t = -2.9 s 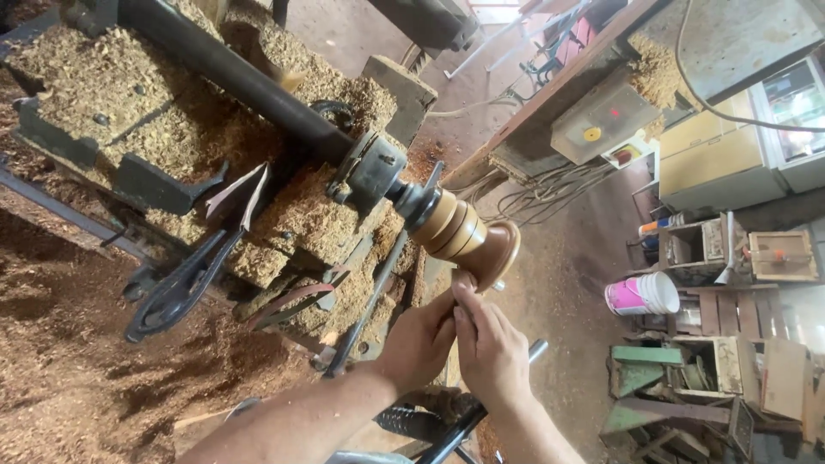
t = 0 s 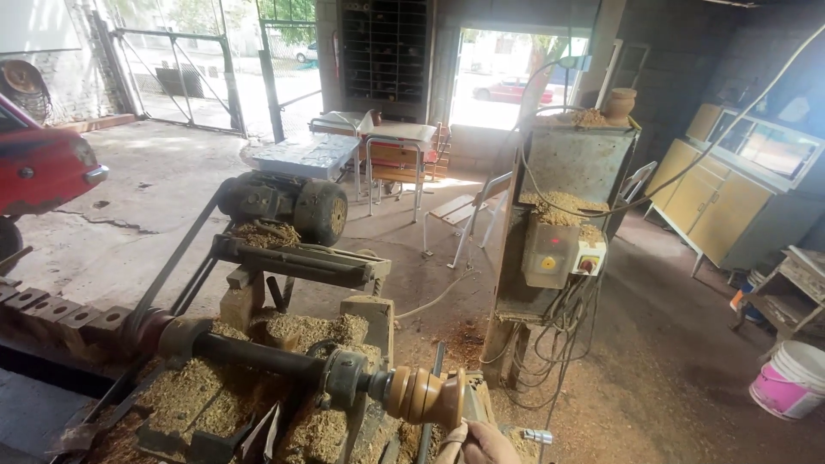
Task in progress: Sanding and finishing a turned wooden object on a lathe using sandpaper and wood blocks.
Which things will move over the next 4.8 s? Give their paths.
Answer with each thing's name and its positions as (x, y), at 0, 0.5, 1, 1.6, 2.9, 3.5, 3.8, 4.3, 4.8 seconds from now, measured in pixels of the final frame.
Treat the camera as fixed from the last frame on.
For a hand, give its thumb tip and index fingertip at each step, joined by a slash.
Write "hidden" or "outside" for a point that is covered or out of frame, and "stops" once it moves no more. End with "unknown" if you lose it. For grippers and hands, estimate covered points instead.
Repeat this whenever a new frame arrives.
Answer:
brown sanding strip: (451, 445) outside outside outside outside outside outside outside outside
right hand: (464, 441)/(456, 433) (446, 441)/(458, 447) (452, 448)/(455, 447) (452, 440)/(461, 453) (512, 455)/(491, 462) (494, 437)/(472, 436) (497, 433)/(475, 436) (489, 436)/(467, 428) (478, 446)/(462, 446)

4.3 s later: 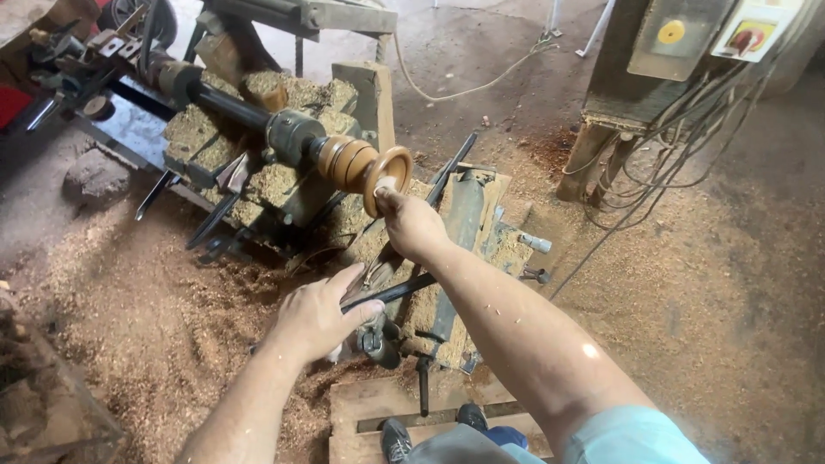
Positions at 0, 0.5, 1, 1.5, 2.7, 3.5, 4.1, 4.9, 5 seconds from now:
brown sanding strip: (383, 268) (382, 268) (380, 270) (383, 264) (386, 262) (379, 257) (322, 276) (342, 203) (348, 200)
left hand: (382, 301)/(361, 268) (380, 300)/(358, 273) (373, 297)/(353, 267) (369, 294)/(349, 268) (361, 297)/(342, 283) (340, 305)/(341, 290) (280, 289)/(307, 288) (319, 205)/(320, 183) (331, 201)/(328, 180)
right hand: (382, 206)/(373, 196) (388, 216)/(382, 214) (385, 221)/(374, 218) (384, 227)/(369, 213) (378, 224)/(372, 220) (375, 238)/(371, 225) (351, 236)/(357, 215) (357, 223)/(373, 204) (359, 217)/(374, 199)

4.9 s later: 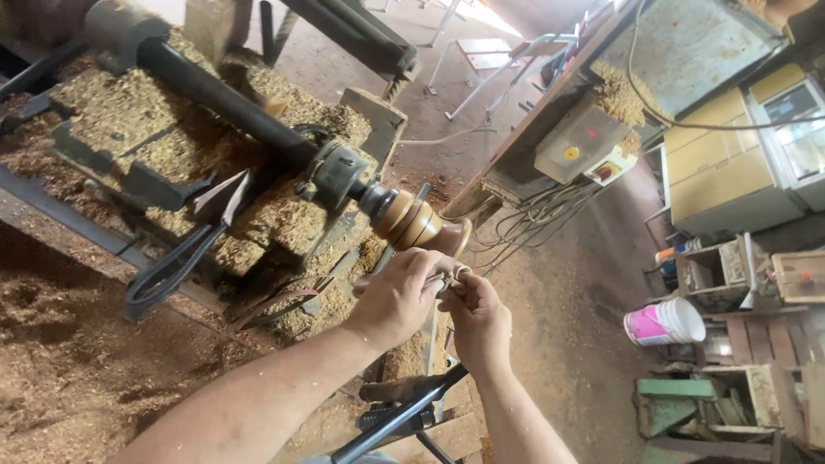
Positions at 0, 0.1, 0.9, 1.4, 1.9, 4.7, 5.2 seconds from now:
brown sanding strip: (447, 276) (451, 273) (461, 266) (470, 262) (454, 391) hidden hidden
left hand: (440, 280)/(445, 258) (444, 274)/(450, 255) (454, 272)/(451, 267) (473, 240)/(459, 232) (408, 380)/(408, 373) unknown
right hand: (448, 294)/(461, 276) (450, 289)/(463, 271) (473, 283)/(474, 270) (494, 295)/(497, 284) (516, 418)/(514, 425) (346, 349)/(348, 358) unknown

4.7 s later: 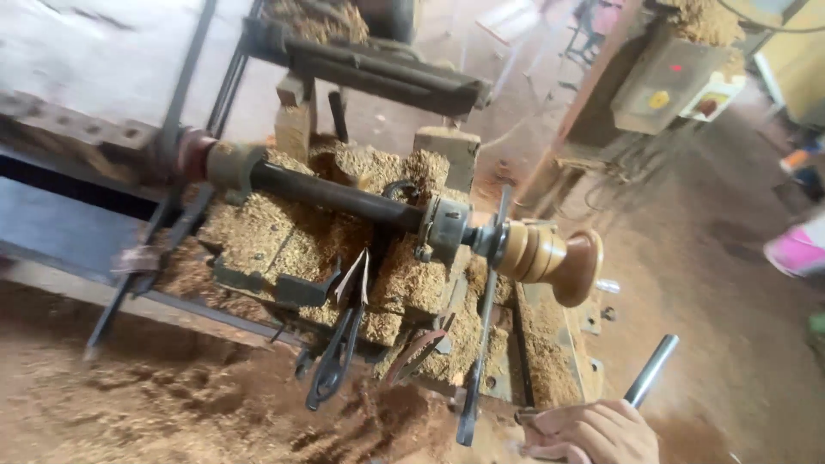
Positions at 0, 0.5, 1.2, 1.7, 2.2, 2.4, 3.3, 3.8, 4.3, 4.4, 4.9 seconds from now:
small rounded brown polishing block: hidden hidden (521, 402) (543, 339) (538, 308) (541, 309) (541, 311) (547, 319) (534, 312) (527, 307) (516, 288)

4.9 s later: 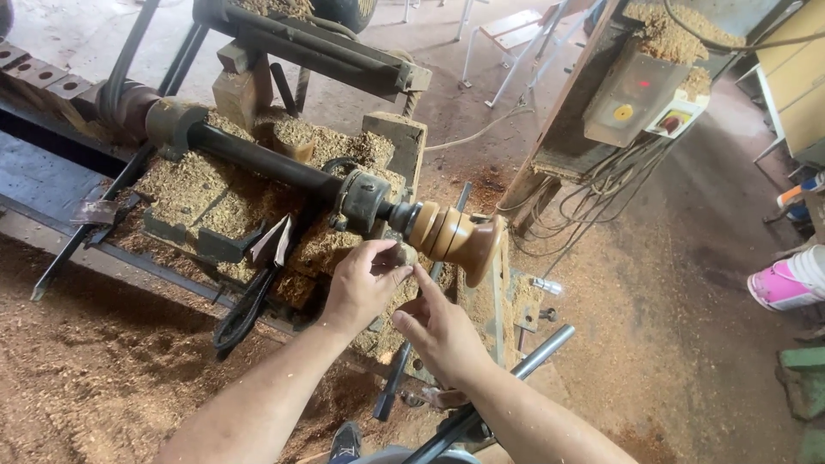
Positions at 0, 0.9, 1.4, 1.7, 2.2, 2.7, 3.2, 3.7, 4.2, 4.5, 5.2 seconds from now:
small rounded brown polishing block: (401, 255) (402, 253) (406, 250) (418, 257) (425, 258) (429, 253) (432, 254) (426, 251) (410, 246) (424, 256) (427, 262)
left hand: (406, 272)/(392, 245) (399, 268)/(393, 243) (403, 268)/(394, 243) (413, 270)/(403, 251) (399, 267)/(404, 253) (431, 267)/(409, 244) (420, 263)/(409, 244) (429, 265)/(407, 241) (416, 262)/(393, 240) (423, 269)/(408, 247) (401, 278)/(410, 255)
right hand: (393, 315)/(419, 262) (392, 327)/(420, 256) (393, 329)/(418, 258) (402, 319)/(423, 256) (417, 318)/(429, 258) (421, 320)/(427, 258) (425, 326)/(431, 261) (413, 339)/(420, 263) (401, 339)/(406, 265) (409, 329)/(422, 262) (408, 306)/(424, 266)

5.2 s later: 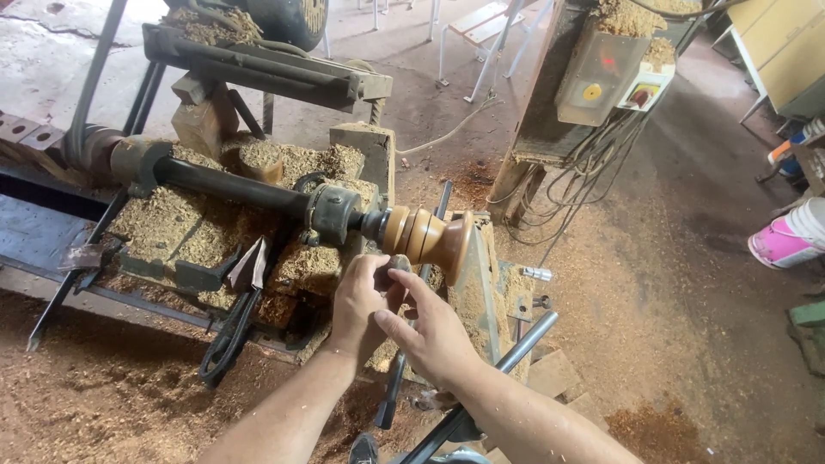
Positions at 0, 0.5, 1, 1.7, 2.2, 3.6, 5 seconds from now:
small rounded brown polishing block: (397, 266) (409, 267) (414, 265) (395, 264) (412, 273) (402, 293) (427, 275)
left hand: (377, 284)/(383, 261) (393, 275)/(400, 269) (402, 277)/(403, 271) (380, 277)/(380, 262) (421, 291)/(406, 275) (393, 305)/(398, 287) (420, 273)/(430, 271)
right hand: (376, 312)/(392, 270) (396, 296)/(401, 278) (402, 302)/(406, 278) (379, 323)/(387, 281) (393, 303)/(404, 288) (419, 303)/(427, 321) (421, 320)/(427, 288)

